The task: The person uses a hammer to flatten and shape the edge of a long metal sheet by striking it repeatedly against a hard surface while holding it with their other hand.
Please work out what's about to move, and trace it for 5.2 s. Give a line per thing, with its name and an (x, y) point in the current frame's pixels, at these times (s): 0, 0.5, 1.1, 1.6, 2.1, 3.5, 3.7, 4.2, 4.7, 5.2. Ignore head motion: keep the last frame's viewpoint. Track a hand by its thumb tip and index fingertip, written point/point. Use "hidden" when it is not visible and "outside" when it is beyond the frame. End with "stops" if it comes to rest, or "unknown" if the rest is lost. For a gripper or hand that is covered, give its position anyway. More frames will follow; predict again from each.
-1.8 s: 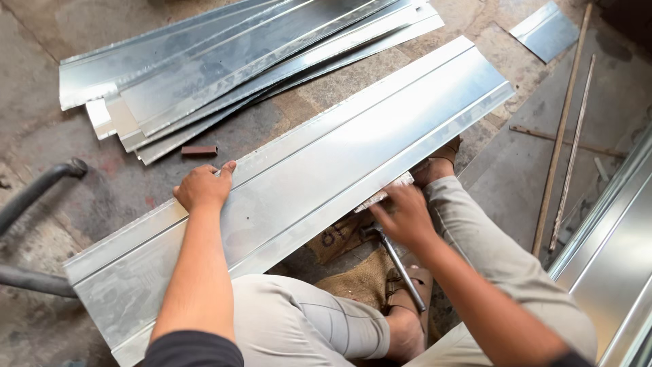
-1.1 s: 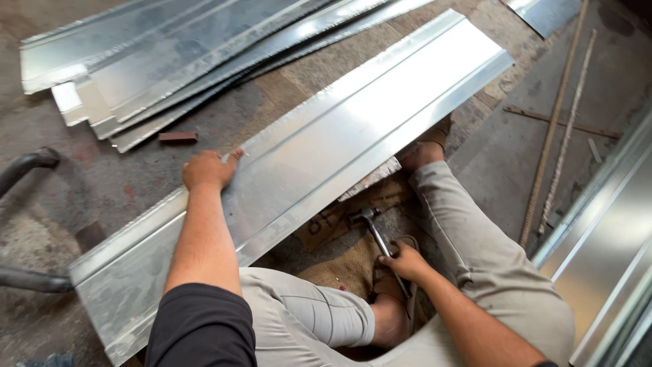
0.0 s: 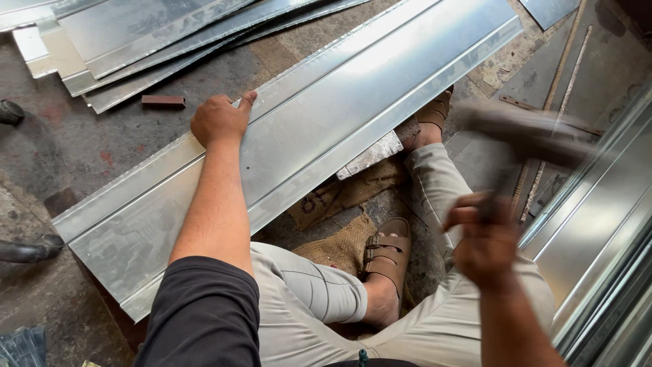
long ribbed galvanized metal sheet: (297, 131) (291, 130) (299, 128) (306, 125) (310, 128) (291, 136) (285, 136) (282, 139) (285, 141) (254, 165)
dark metal hammer: (506, 173) (406, 156) (400, 155) (390, 170) (505, 195) (473, 170) (403, 143) (386, 169) (567, 224) (602, 211)
left hand: (257, 95)/(233, 117) (249, 95)/(226, 117) (247, 95)/(222, 113) (244, 98)/(219, 111) (250, 116)/(225, 114) (249, 107)/(222, 105) (253, 107)/(227, 102) (252, 114)/(227, 106) (260, 107)/(230, 108) (252, 108)/(216, 105)
right hand: (465, 207)/(460, 202) (408, 189)/(412, 187) (402, 183)/(406, 181) (399, 186)/(408, 186) (442, 190)/(440, 187) (417, 171)/(417, 169) (403, 165)/(408, 166) (395, 181)/(400, 183) (470, 184)/(451, 183) (605, 234)/(566, 205)

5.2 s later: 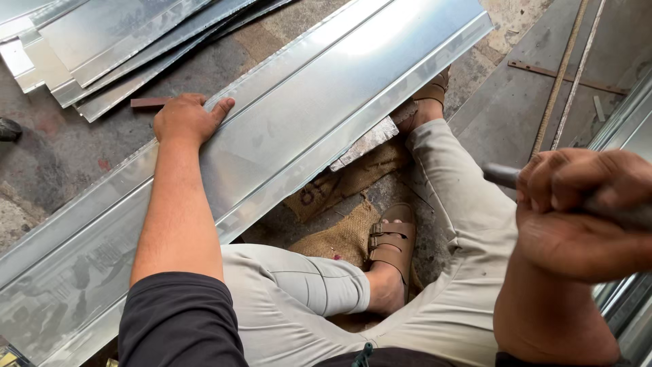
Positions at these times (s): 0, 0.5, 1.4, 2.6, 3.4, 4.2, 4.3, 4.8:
long ribbed galvanized metal sheet: (244, 160) (241, 160) (226, 172) (217, 182) (216, 186) (201, 199) (199, 198) (195, 197)
dark metal hammer: (601, 204) (583, 141) (383, 156) (391, 147) (533, 211) (403, 141) (486, 110) (412, 126)
left hand: (235, 103)/(201, 102) (231, 104)/(196, 101) (220, 113)/(189, 111) (237, 114)/(211, 116) (244, 87)/(213, 93) (233, 98)/(205, 105) (232, 103)/(205, 112) (226, 107)/(201, 120)
right hand: (610, 227)/(565, 194) (536, 180)/(504, 182) (393, 171)/(396, 175) (396, 162)/(406, 176) (425, 177)/(420, 185) (407, 166)/(406, 174) (480, 149)/(454, 160) (420, 157)/(410, 173)

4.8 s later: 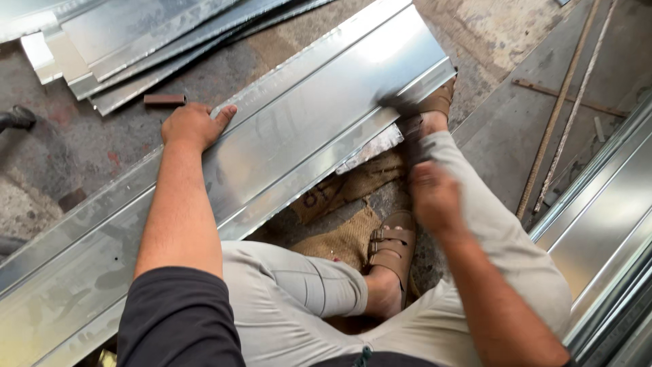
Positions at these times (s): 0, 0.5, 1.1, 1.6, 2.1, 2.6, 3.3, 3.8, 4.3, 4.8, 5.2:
long ribbed galvanized metal sheet: (200, 198) (194, 206) (185, 214) (178, 215) (183, 214) (177, 221) (164, 223) (158, 229) (147, 235) (143, 235) (142, 240)
dark metal hammer: (415, 139) (392, 169) (388, 168) (403, 165) (396, 162) (579, 195) (488, 198) (586, 234) (592, 172) (405, 150) (442, 179)
left hand: (236, 112)/(210, 123) (230, 119)/(203, 128) (217, 127)/(193, 136) (215, 132)/(192, 141) (265, 107)/(238, 104) (253, 104)/(225, 113) (242, 111)/(215, 118) (237, 119)/(209, 125) (233, 127)/(208, 134) (248, 116)/(220, 116) (245, 121)/(218, 124)
right hand: (422, 169)/(412, 184) (399, 188)/(402, 206) (402, 186)/(402, 193) (406, 182)/(407, 188) (400, 180)/(408, 197) (435, 190)/(426, 196) (459, 199)/(447, 184) (566, 229)/(525, 198) (554, 183)/(521, 186) (419, 176)/(416, 192) (425, 191)/(423, 194)

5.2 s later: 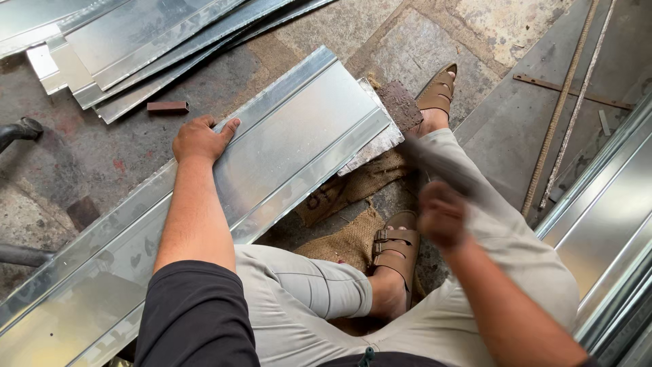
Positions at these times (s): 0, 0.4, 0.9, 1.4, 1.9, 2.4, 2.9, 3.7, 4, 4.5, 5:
long ribbed galvanized metal sheet: (143, 247) (131, 252) (127, 261) (120, 259) (119, 266) (118, 265) (116, 263) (122, 266) (121, 264) (118, 268) (114, 268)
dark metal hammer: (440, 178) (594, 195) (487, 132) (409, 147) (396, 162) (457, 171) (533, 128) (465, 135) (429, 120) (400, 149) (396, 157)
left hand: (240, 124)/(214, 128) (232, 129)/(206, 130) (228, 136)/(202, 135) (224, 138)/(198, 138) (222, 139)/(195, 139) (221, 139)/(193, 139) (220, 139)/(191, 139) (207, 141)/(179, 144) (210, 140)/(183, 148) (212, 139)/(187, 146) (212, 138)/(188, 147)
right hand: (422, 191)/(421, 194) (550, 207)/(515, 185) (484, 181)/(463, 190) (424, 170)/(422, 186) (414, 176)/(414, 184) (461, 182)/(445, 172) (482, 168)/(466, 165) (436, 148)/(445, 142) (418, 133)/(426, 123) (397, 155)/(404, 144) (400, 165)/(403, 154)

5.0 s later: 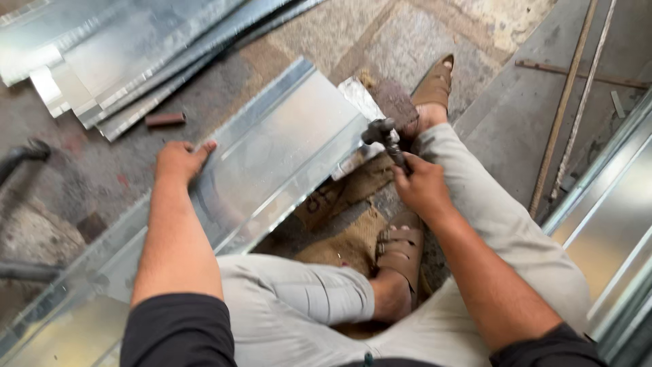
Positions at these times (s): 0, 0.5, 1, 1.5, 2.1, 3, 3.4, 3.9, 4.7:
long ribbed galvanized metal sheet: (130, 273) (129, 269) (135, 273) (146, 277) (147, 275) (140, 268) (140, 268) (142, 267) (143, 261)
dark metal hammer: (394, 152) (396, 148) (445, 149) (546, 150) (517, 157) (417, 132) (382, 166) (417, 163) (394, 149)
left hand: (215, 144)/(194, 154) (220, 141)/(199, 152) (222, 138)/(199, 146) (228, 138)/(208, 147) (230, 135)/(208, 147) (234, 130)/(209, 137) (235, 129)/(210, 136) (236, 124)/(212, 131) (224, 149)/(201, 151)
right hand: (398, 160)/(401, 149) (403, 158)/(409, 149) (414, 159)/(418, 145) (448, 157)/(451, 142) (459, 178)/(464, 154) (419, 156)/(420, 148) (389, 175)/(390, 165) (418, 185)/(413, 173) (400, 173)/(406, 168)

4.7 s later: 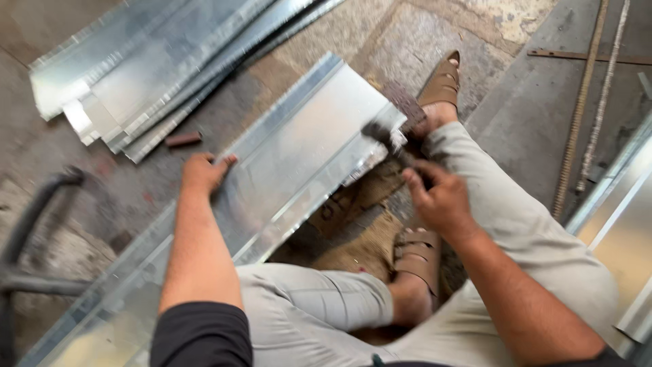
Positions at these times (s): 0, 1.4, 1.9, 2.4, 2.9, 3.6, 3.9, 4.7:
long ribbed galvanized metal sheet: (163, 273) (197, 247) (196, 243) (196, 245) (197, 244) (205, 236) (210, 239) (209, 231)
dark metal hammer: (399, 153) (570, 193) (544, 149) (498, 137) (436, 138) (549, 163) (397, 170) (506, 126)
left hand: (235, 162)/(214, 165) (249, 140)/(228, 143) (238, 159)/(214, 154) (237, 156)/(214, 156) (240, 151)/(216, 152) (247, 141)/(227, 145) (248, 142)/(226, 143) (250, 135)/(230, 140)
right hand: (406, 176)/(412, 171) (463, 195)/(461, 174) (493, 188)/(484, 167) (469, 184)/(464, 167) (438, 178)/(442, 164) (484, 198)/(474, 174) (406, 188)/(413, 178) (468, 176)/(468, 159)

